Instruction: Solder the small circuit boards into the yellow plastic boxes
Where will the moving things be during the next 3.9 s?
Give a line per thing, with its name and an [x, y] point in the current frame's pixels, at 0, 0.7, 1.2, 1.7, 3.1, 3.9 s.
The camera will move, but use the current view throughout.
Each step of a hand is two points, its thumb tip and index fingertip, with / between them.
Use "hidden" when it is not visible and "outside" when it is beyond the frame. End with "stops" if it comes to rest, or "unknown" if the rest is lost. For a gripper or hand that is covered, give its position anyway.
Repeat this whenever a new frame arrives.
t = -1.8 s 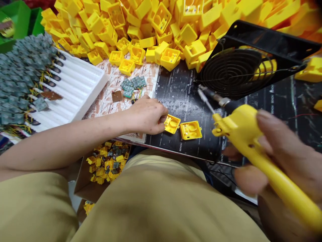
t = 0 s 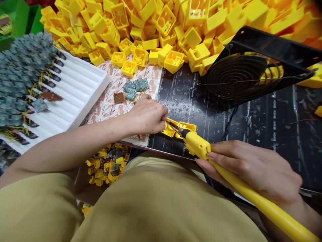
yellow soldering gun: [198, 145] [208, 146] [241, 138] [207, 146] [267, 134] [189, 102]
yellow plastic box: [170, 128] [169, 128] [170, 127] [168, 128] [158, 141] [158, 141]
yellow plastic box: [187, 130] [187, 130] [187, 130] [187, 130] [187, 130] [172, 120]
left hand: [161, 122]/[158, 124] [161, 120]/[158, 123] [160, 121]/[158, 123] [160, 121]/[160, 123] [151, 91]/[153, 91] [147, 89]/[149, 87]
right hand: [203, 156]/[211, 163] [217, 159]/[222, 163] [226, 174]/[251, 134] [214, 159]/[212, 143] [240, 163]/[260, 130] [176, 128]/[174, 116]

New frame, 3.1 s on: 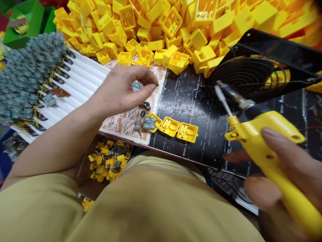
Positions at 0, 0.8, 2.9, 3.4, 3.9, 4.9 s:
yellow soldering gun: [267, 138] [191, 103] [215, 151] [236, 147] [231, 143] [228, 145]
yellow plastic box: [188, 132] [175, 120] [184, 122] stops
left hand: [154, 91]/[156, 91] [151, 89]/[153, 87] [174, 119]/[168, 122] [173, 118]/[168, 120] [177, 114]/[174, 114] [174, 117]/[172, 119]
right hand: [239, 166]/[260, 133] [177, 129]/[175, 117] [215, 161]/[226, 164] [231, 164]/[244, 165] [231, 156]/[248, 136] [230, 157]/[241, 152]

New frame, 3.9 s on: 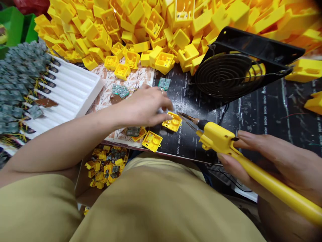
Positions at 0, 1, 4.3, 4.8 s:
yellow soldering gun: [218, 138] [216, 141] [195, 88] hidden
yellow plastic box: [173, 122] [174, 122] [168, 133] [168, 133]
left hand: [167, 114]/[165, 114] [165, 117]/[163, 119] [156, 101]/[161, 102] [164, 110]/[167, 111]
right hand: [220, 151]/[231, 130] [218, 152]/[226, 147] [176, 119]/[177, 106] unknown

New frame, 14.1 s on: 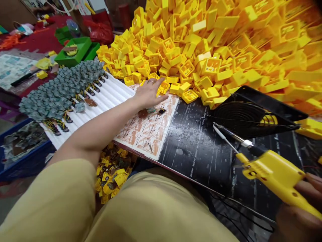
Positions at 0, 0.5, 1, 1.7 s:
yellow plastic box: hidden [182, 111] [176, 142] [183, 155]
left hand: [165, 100]/[162, 85] [183, 118]/[185, 111] [175, 153]/[183, 132] [190, 111]/[193, 99]

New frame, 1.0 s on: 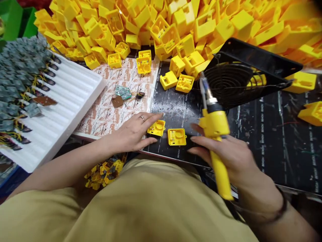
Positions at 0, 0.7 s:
yellow plastic box: [156, 128] [165, 141]
left hand: [157, 139]/[163, 115] [170, 88]/[171, 72]

